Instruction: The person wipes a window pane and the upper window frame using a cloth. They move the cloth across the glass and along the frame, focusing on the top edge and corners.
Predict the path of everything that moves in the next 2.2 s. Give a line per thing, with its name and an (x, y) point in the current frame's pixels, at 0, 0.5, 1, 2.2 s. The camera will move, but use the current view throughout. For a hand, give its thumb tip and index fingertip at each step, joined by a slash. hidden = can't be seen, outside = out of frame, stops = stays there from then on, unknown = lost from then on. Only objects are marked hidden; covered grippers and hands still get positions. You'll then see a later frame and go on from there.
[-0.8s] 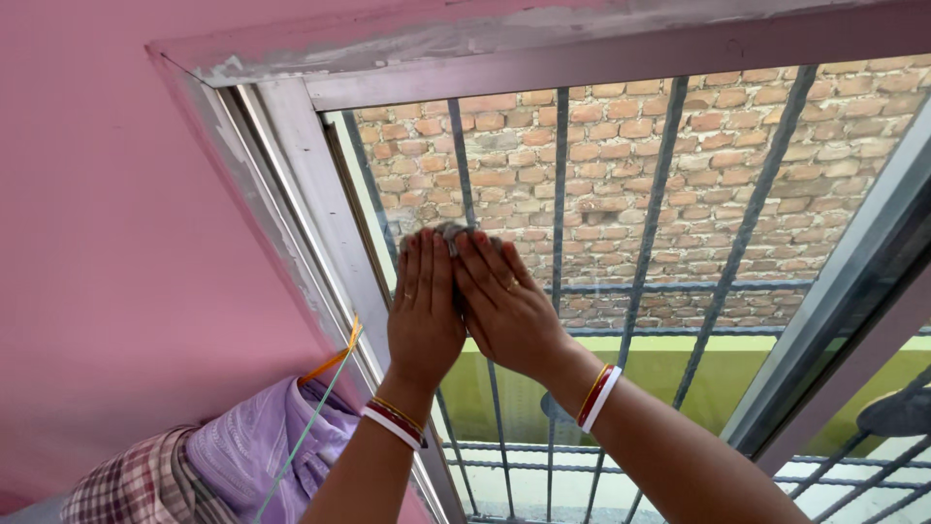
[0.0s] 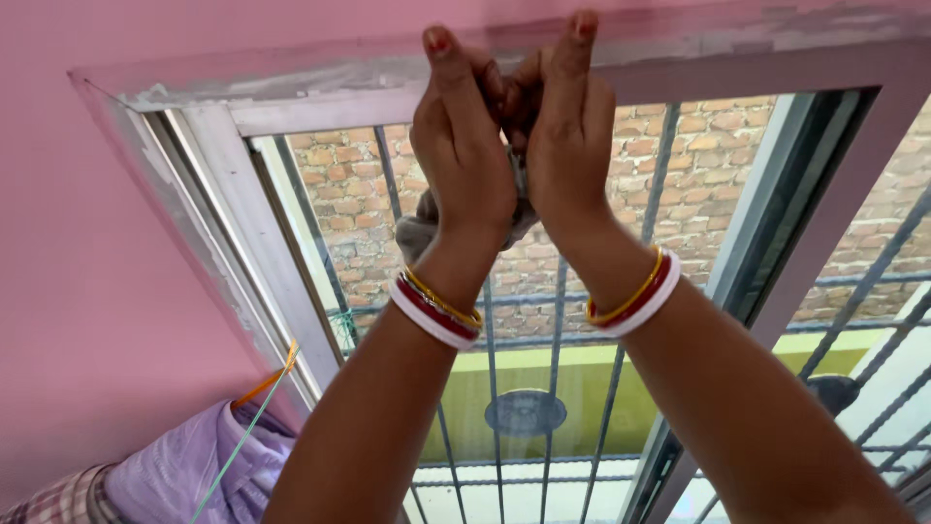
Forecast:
grey cleaning cloth: (495, 211) (559, 167) (552, 175) (545, 199)
left hand: (433, 53)/(496, 112) outside/(550, 31) outside/(543, 47) (526, 38)/(523, 86)
right hand: (596, 34)/(526, 124) outside/(574, 29) outside/(566, 40) (584, 42)/(577, 65)

